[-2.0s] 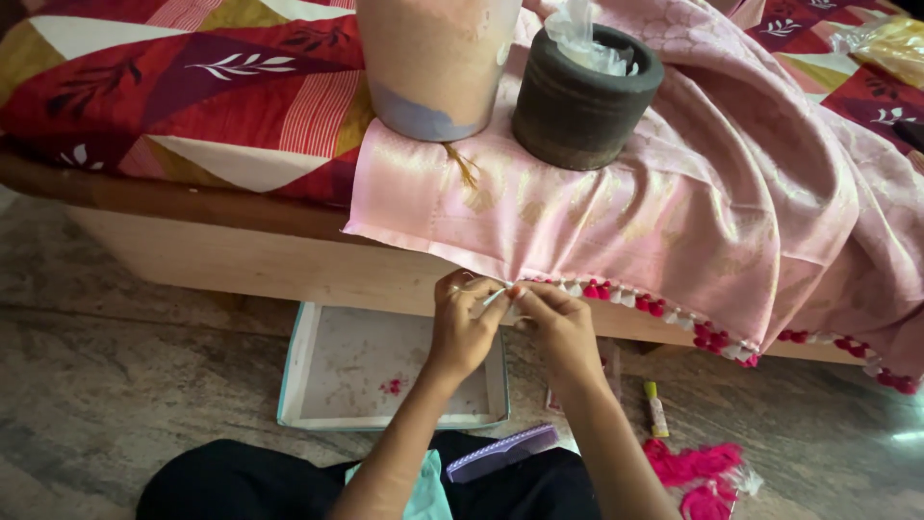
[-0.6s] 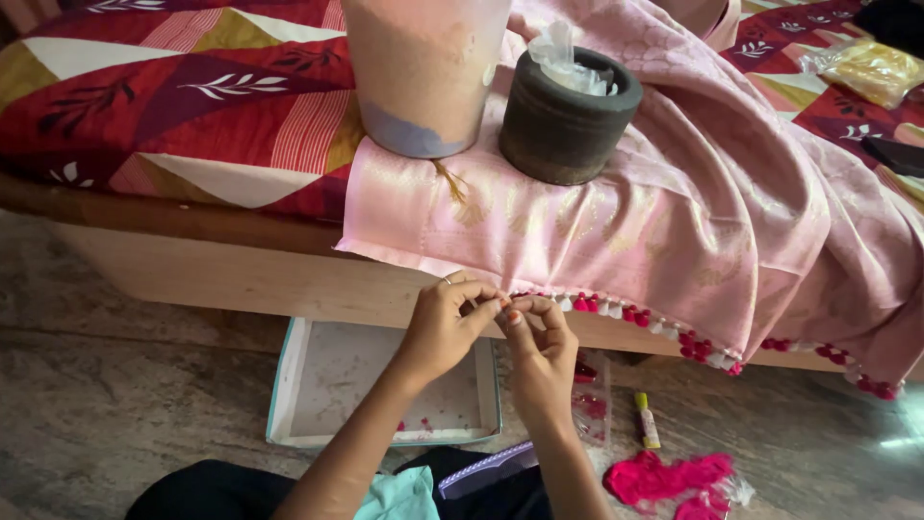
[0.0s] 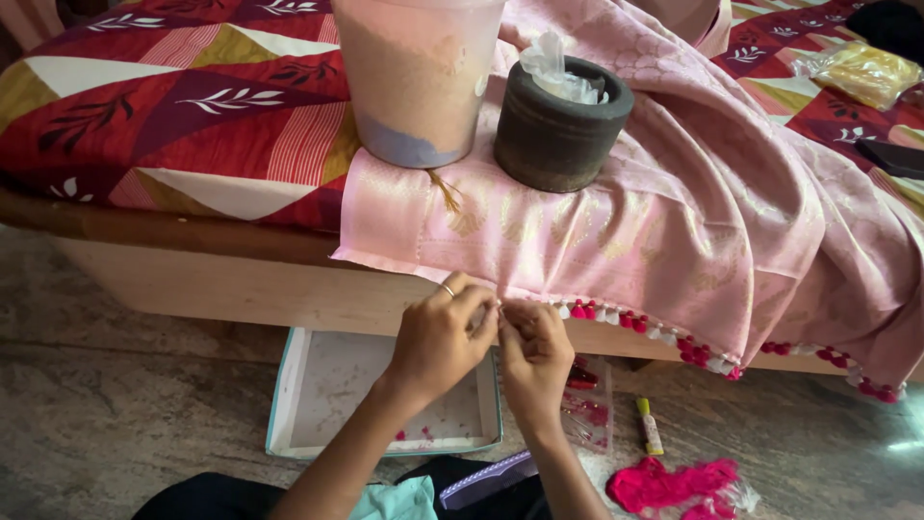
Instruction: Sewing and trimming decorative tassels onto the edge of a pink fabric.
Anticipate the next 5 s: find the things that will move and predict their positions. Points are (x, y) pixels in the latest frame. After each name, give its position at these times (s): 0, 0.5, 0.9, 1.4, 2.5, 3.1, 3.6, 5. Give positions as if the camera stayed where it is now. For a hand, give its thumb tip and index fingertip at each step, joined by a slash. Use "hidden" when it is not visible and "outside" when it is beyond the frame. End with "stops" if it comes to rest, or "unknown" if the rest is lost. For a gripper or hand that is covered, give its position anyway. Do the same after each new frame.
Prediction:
pink fabric with tassel border: (668, 208) (660, 206) (654, 201) (653, 203) (648, 197) (654, 199) (653, 205) (668, 211)
left hand: (492, 309)/(488, 304) (477, 298)/(472, 297) (490, 301)/(490, 303) (489, 302)/(485, 295) (481, 297)/(481, 293) (471, 285)/(469, 289) (489, 267)/(482, 300) (462, 258)/(471, 298)
right hand: (500, 319)/(503, 304) (509, 315)/(507, 314) (505, 317)/(502, 315) (510, 301)/(509, 288) (509, 308)/(507, 298) (522, 301)/(526, 298) (516, 284)/(515, 282) (504, 303)/(505, 302)

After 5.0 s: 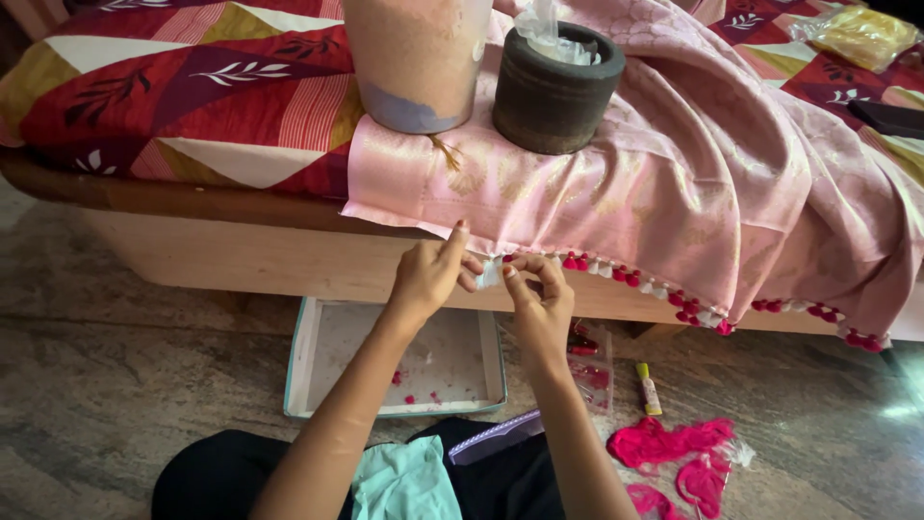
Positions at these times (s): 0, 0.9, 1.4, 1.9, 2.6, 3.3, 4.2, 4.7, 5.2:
pink fabric with tassel border: (660, 168) (642, 174) stops
large black-handled scissors: hidden hidden hidden (551, 431) (543, 371) (563, 388) (605, 327) (593, 316) (594, 316)
left hand: (468, 228)/(476, 268) (473, 277)/(478, 279) (462, 255)/(469, 263) (468, 278)/(471, 280) (465, 276)/(463, 279) (457, 260)/(458, 253) (482, 283)/(497, 291) (485, 287)/(499, 292) (490, 286)/(501, 297)
right hand: (508, 269)/(509, 269) (502, 462)/(503, 455) unknown

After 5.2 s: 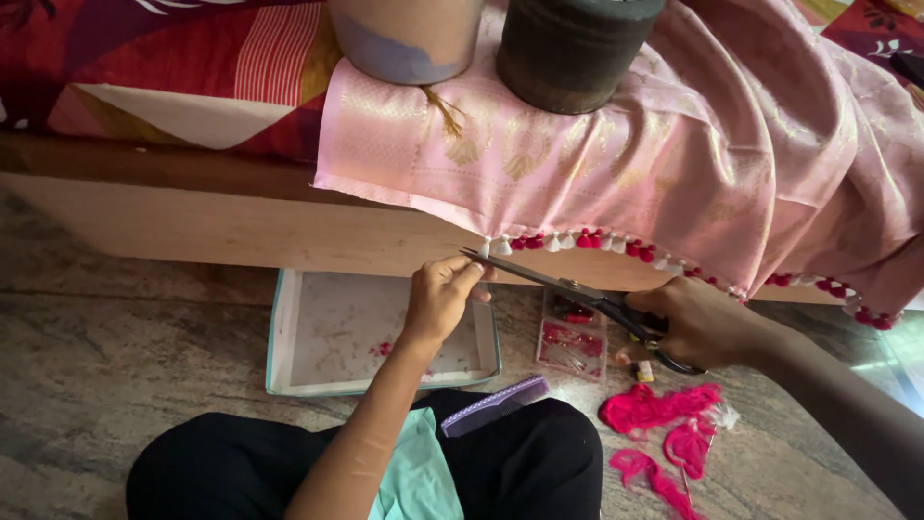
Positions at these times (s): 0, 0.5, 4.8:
white thread tassel: (484, 248) (482, 247) (456, 234)
left hand: (479, 264)/(490, 275) (475, 261)/(487, 268) (473, 235)/(484, 233)
right hand: (612, 364)/(646, 330) (605, 361)/(634, 331) (487, 488)/(479, 484)

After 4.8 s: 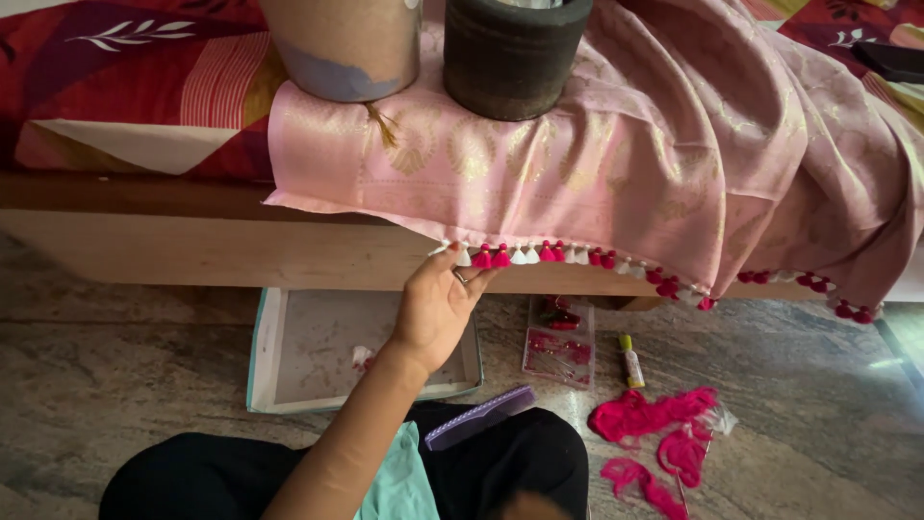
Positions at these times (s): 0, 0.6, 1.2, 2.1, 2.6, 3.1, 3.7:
pink fabric with tassel border: (628, 147) (632, 152) (633, 152) (632, 153) (635, 157) stops
left hand: (457, 250)/(469, 247) (482, 265)/(484, 259) (460, 259)/(474, 255) (522, 267)/(519, 257) (522, 266)/(532, 265) (480, 256)/(530, 258) (571, 290)/(569, 292)
right hand: (489, 502)/(481, 499) (508, 265)/(507, 257) (550, 287)/(533, 283) (623, 275)/(614, 271) (752, 280)/(733, 259) (759, 284)/(735, 256) (762, 277)/(751, 264)

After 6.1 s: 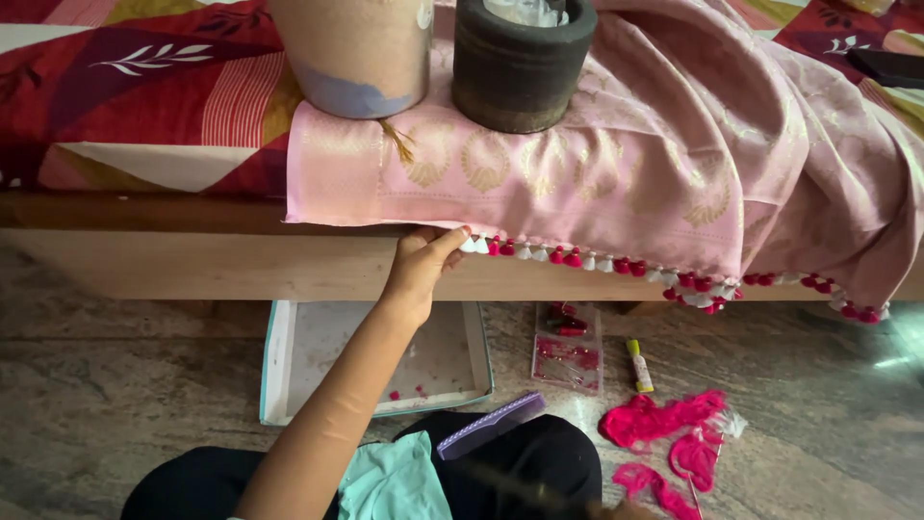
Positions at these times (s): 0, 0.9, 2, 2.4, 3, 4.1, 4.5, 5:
white thread tassel: (468, 243) (463, 265) (466, 266) stops
large black-handled scissors: hidden (613, 331) (600, 312) (599, 309) (609, 328) (594, 311) (599, 326) (594, 317)
left hand: (462, 232)/(463, 236) (464, 264)/(465, 249) (459, 260)/(464, 261) (462, 261)/(468, 264) stops
right hand: (613, 507)/(594, 496) (658, 375)/(636, 335) (635, 361)/(622, 311) (635, 357)/(619, 307) (645, 383)/(611, 329) (616, 361)/(612, 334) (636, 381)/(605, 334) (619, 373)/(612, 346)

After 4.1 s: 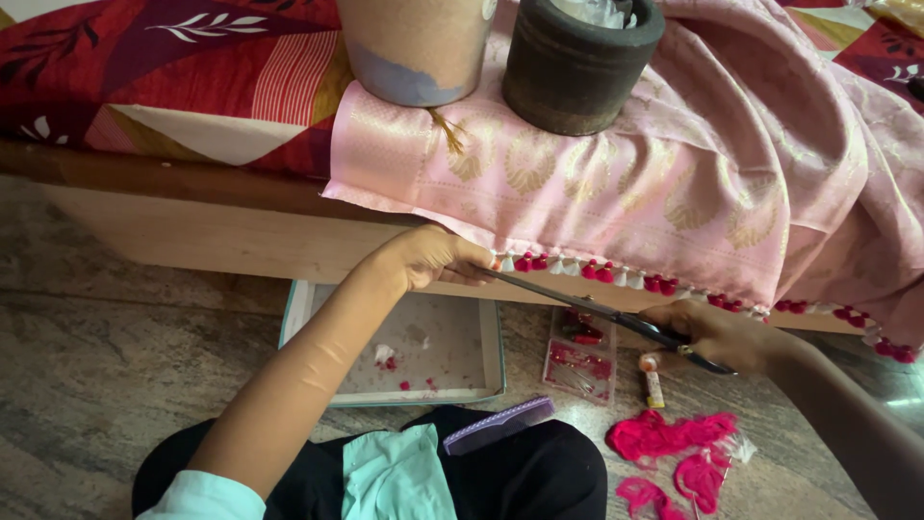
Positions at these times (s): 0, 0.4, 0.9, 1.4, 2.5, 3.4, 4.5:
large black-handled scissors: (618, 316) (622, 332) (617, 323) (616, 320) (621, 332) (619, 335) (614, 320)
right hand: (638, 369)/(633, 341) (658, 391)/(626, 341) (640, 381)/(633, 353) (645, 378)/(633, 351) (646, 389)/(622, 338) (640, 391)/(624, 350) (637, 378)/(628, 348)

